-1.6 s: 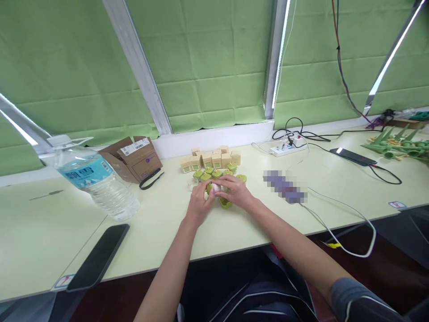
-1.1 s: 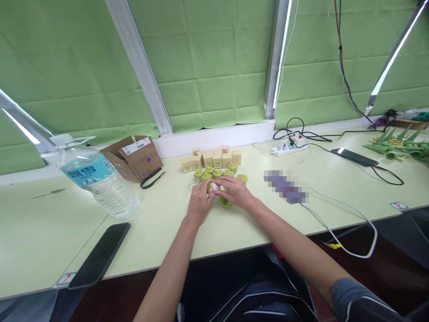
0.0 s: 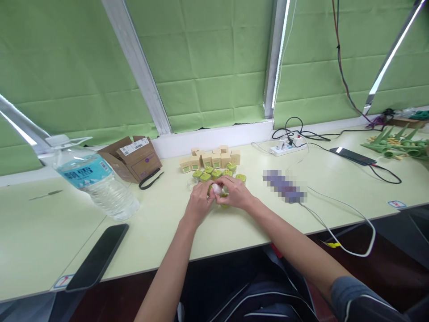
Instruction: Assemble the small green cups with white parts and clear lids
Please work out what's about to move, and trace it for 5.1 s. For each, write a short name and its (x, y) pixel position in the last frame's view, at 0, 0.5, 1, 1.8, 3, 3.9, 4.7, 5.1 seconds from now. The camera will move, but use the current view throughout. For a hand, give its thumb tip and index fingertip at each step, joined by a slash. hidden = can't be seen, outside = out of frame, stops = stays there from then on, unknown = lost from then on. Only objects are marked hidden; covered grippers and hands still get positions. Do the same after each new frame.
green lid with loop: (211, 190) (212, 186) (201, 181) (200, 181) (208, 186) (215, 184) stops
small white round part: (217, 189) (219, 183) (220, 178) hidden hidden hidden hidden hidden
left hand: (213, 190)/(215, 184) (217, 194)/(215, 178) (206, 187)/(199, 176) (203, 187)/(197, 176) (209, 194)/(209, 180) (209, 187)/(210, 185) (211, 190)/(213, 184) (214, 191)/(215, 180)
right hand: (217, 194)/(214, 186) (219, 189)/(219, 180) (221, 183)/(221, 175) (211, 185)/(211, 181) (211, 189)/(210, 187) (215, 185)/(214, 185) (218, 186)/(217, 187) (217, 188)/(218, 188)

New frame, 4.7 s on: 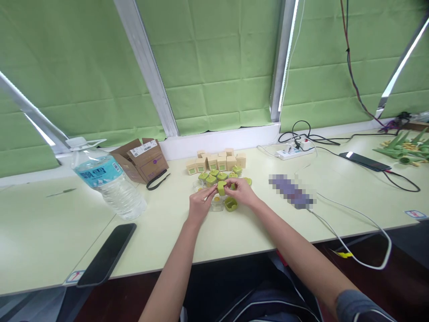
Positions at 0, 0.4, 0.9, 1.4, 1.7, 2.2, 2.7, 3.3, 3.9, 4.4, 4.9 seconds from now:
green lid with loop: (221, 188) (219, 189) (218, 190) (217, 190) (216, 189) (209, 186) (209, 186) (204, 190) (205, 193) stops
left hand: (217, 192)/(219, 186) (220, 194)/(221, 182) (221, 194)/(222, 183) (220, 195)/(221, 185) (218, 195)/(219, 183) (212, 190)/(209, 181) (212, 189)/(208, 185) (210, 188)/(206, 192) (211, 192)/(208, 194) stops
right hand: (224, 189)/(223, 189) (222, 190)/(223, 190) (221, 193)/(223, 192) (222, 194)/(222, 192) (221, 192)/(222, 191) (226, 182)/(228, 183) (224, 184)/(227, 185) (220, 187)/(221, 188) (222, 186)/(222, 188) (236, 177)/(234, 178) (236, 181)/(236, 183)

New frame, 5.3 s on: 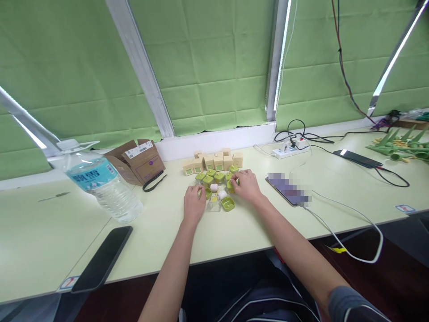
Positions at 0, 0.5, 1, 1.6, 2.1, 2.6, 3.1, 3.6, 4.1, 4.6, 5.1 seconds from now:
green lid with loop: (231, 184) (229, 181) (225, 182) (220, 185) (219, 186) (214, 182) (217, 184) stops
left hand: (203, 189)/(205, 191) (212, 180)/(214, 180) (211, 181)/(212, 178) (224, 192)/(221, 180) (224, 192)/(221, 181) (217, 186)/(213, 178) (220, 189)/(215, 182) (220, 188)/(213, 185) (213, 183)/(212, 188) (212, 183)/(211, 187) (210, 182)/(209, 185)
right hand: (233, 181)/(233, 183) (230, 177)/(230, 179) (226, 178)/(227, 182) (223, 180)/(224, 184) (222, 181)/(221, 182) (223, 189)/(217, 177) (214, 197)/(213, 176) (216, 193)/(214, 178) stops

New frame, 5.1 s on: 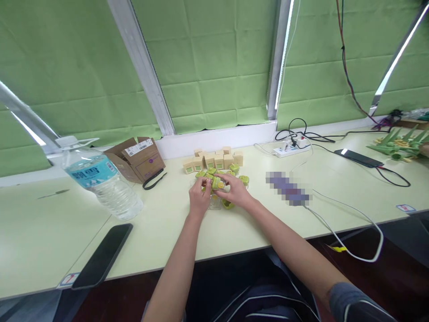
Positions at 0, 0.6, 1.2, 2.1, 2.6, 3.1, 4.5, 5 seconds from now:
green lid with loop: (217, 183) (204, 179) (213, 183) (215, 184) (215, 184) (230, 193) (235, 204) (239, 211)
clear cup with yellow spot: (225, 186) (227, 181) (233, 180) (232, 187) stops
clear cup with green lid: (244, 181) hidden hidden hidden (242, 179) (241, 181) (239, 183) (232, 180)
left hand: (210, 180)/(210, 184) (197, 177)/(197, 181) (207, 179)/(207, 182) (210, 180)/(209, 183) (211, 180)/(210, 184) (225, 188)/(225, 191) (232, 196)/(232, 198) (225, 189)/(223, 180)
right hand: (215, 191)/(212, 175) (220, 186)/(219, 171) (227, 186)/(228, 175) (228, 191)/(232, 188) (237, 177)/(234, 177) (243, 177)/(243, 178) (238, 178)/(237, 179) (235, 172)/(233, 174)

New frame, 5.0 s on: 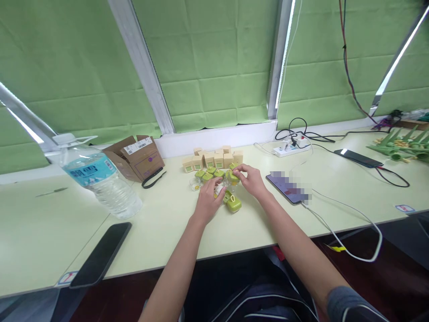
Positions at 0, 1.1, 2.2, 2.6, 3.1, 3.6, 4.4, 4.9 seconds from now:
green lid with loop: (234, 205) (234, 205) (234, 205) (234, 205) (234, 205) (234, 205) (242, 206) (226, 175)
clear cup with yellow spot: (196, 186) (196, 186) (195, 193) (194, 195) (198, 203) (198, 203) (199, 203) hidden
left hand: (224, 188)/(223, 180) (226, 190)/(222, 177) (211, 182)/(208, 184) (202, 194)/(198, 197) (205, 204)/(202, 203) (213, 193)/(215, 189) (239, 211)/(246, 208) (226, 178)/(223, 171)

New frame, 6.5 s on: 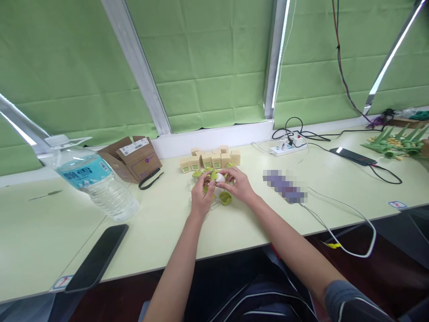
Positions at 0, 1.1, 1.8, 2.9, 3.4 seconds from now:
left hand: (214, 181)/(212, 172) (215, 182)/(215, 176) (214, 183)/(216, 178) (221, 191)/(218, 174) (219, 187)/(217, 175)

